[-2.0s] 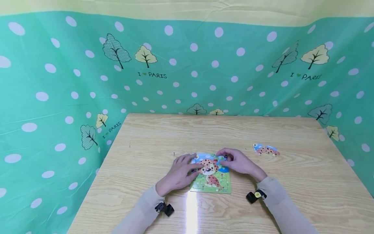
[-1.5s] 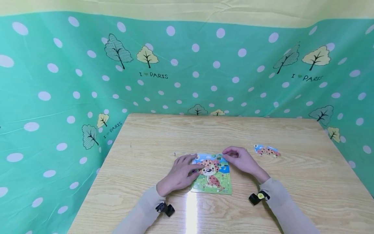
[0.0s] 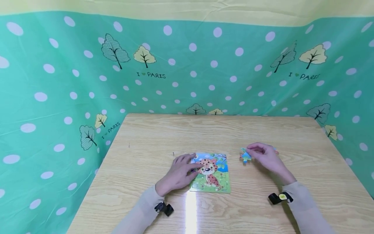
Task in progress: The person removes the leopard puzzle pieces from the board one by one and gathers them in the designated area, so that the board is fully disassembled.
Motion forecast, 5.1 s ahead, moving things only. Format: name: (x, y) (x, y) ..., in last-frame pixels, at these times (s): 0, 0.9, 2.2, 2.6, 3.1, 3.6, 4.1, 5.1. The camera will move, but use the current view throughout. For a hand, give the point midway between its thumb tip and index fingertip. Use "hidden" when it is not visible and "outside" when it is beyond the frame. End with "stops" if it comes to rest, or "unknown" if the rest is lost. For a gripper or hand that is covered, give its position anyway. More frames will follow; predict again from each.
blue and green corner puzzle piece: (245, 156) (268, 150) (284, 152) stops
right hand: (246, 150) (270, 144) (289, 146) (286, 148) (287, 147) (284, 145) (271, 146) (241, 152)

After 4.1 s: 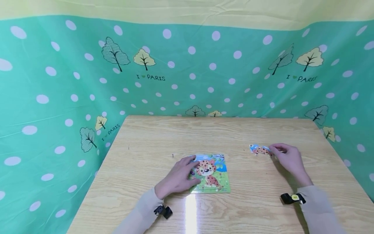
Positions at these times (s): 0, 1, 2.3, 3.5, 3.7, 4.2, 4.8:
right hand: (270, 147) (240, 153) (204, 170) (196, 175) (196, 175) (196, 175) (201, 167)

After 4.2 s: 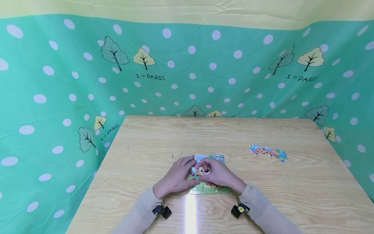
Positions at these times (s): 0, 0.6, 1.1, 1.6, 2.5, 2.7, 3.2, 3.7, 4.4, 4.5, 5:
leopard cheek and grass puzzle piece: (200, 172) (202, 169) (208, 167) (213, 166) (227, 163) (231, 162) (240, 161) (254, 160) (259, 161) stops
right hand: (196, 175) (201, 167) (209, 161) (214, 162) (229, 160) (233, 158) (243, 157) (257, 156) (263, 157) stops

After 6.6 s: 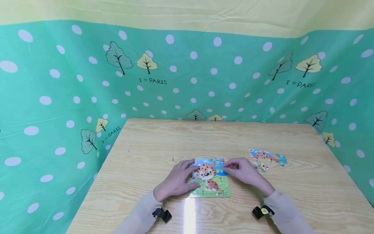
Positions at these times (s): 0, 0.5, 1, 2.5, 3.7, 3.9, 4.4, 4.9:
leopard nose puzzle piece: (209, 175) (209, 175) (209, 175) (208, 174) (208, 173) (209, 173) (213, 172) (216, 171)
right hand: (223, 170) (212, 174) (206, 174) (204, 176) (205, 170) (207, 168) (211, 165) (216, 164)

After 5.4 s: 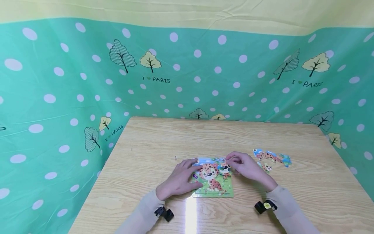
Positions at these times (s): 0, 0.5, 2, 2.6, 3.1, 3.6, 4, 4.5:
leopard nose puzzle piece: (226, 170) (232, 170) (253, 170) (261, 169) (270, 168) (277, 169) stops
right hand: (225, 163) (232, 162) (251, 161) (259, 160) (270, 158) (276, 159) (277, 160) (278, 162)

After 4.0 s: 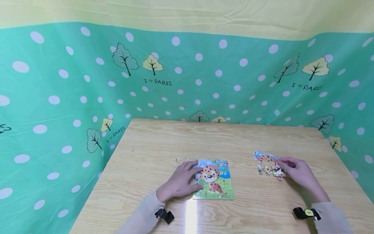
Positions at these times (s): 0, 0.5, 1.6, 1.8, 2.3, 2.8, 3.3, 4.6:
right hand: (278, 163) (279, 164) (264, 162) (259, 163) (249, 165) (233, 172) (223, 179) (223, 181)

